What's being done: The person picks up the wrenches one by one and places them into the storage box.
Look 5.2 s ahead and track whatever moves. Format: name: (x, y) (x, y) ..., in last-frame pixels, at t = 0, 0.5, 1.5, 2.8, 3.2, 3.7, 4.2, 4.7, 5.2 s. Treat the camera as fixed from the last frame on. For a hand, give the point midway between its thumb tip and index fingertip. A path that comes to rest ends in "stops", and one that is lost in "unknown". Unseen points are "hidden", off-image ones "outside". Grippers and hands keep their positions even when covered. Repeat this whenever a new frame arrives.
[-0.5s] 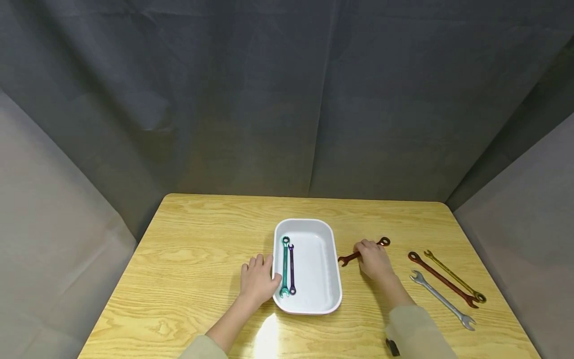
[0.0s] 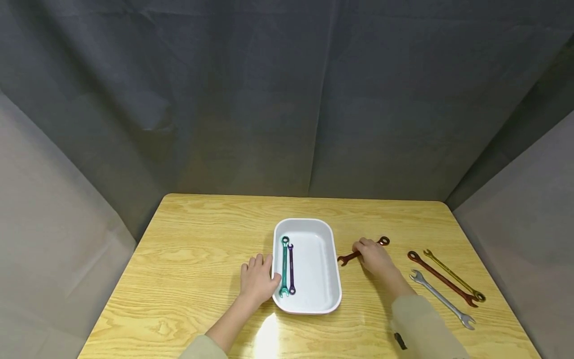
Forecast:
shiny red combination wrench: (363, 251) (363, 251) (366, 252) (368, 251) (366, 247) (361, 242) (350, 241) (341, 244) (331, 247)
right hand: (362, 251) (361, 251) (363, 251) (366, 248) (365, 243) (362, 237) (352, 235) (343, 236) (334, 239)

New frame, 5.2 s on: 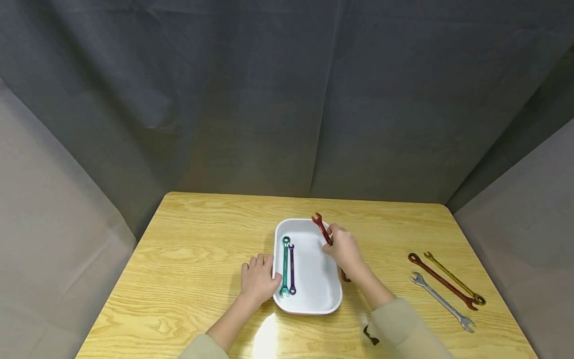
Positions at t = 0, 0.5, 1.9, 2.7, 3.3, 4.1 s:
shiny red combination wrench: (332, 247) (322, 248) (308, 264) (303, 269) (300, 271) (299, 273)
right hand: (335, 239) (325, 240) (312, 256) (308, 261) stops

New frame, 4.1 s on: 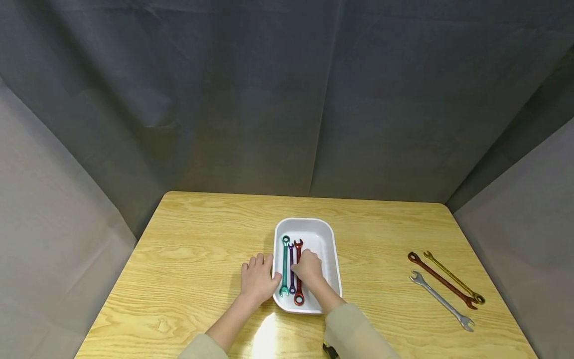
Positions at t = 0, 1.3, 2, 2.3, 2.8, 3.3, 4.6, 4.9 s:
right hand: (305, 262) (308, 256) (312, 252) (319, 250) (336, 248) (353, 248) (398, 262) (406, 266)

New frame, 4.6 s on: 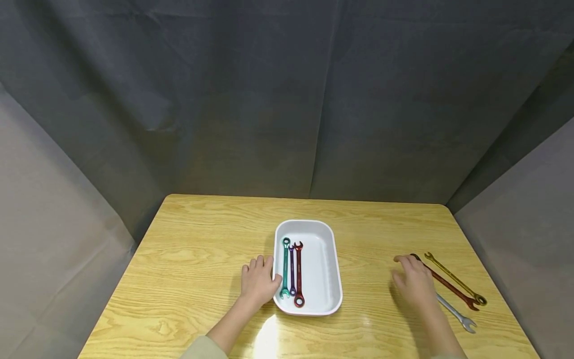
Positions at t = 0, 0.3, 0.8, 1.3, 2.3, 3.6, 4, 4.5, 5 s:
right hand: (398, 263) (406, 267) (417, 275) (427, 279) (435, 287) (436, 293) stops

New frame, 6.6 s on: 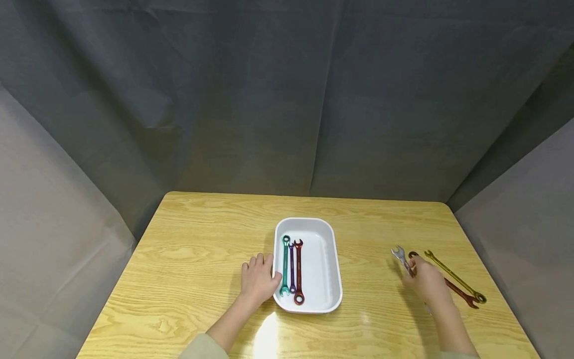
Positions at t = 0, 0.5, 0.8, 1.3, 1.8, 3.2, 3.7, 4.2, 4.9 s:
silver open-end wrench: (414, 280) (404, 278) (396, 275) (380, 270) (366, 265) (328, 261) (319, 263) (315, 267) (311, 272)
right hand: (413, 271) (401, 269) (393, 265) (380, 261) (367, 257) (330, 253) (322, 254) (318, 259) (315, 264)

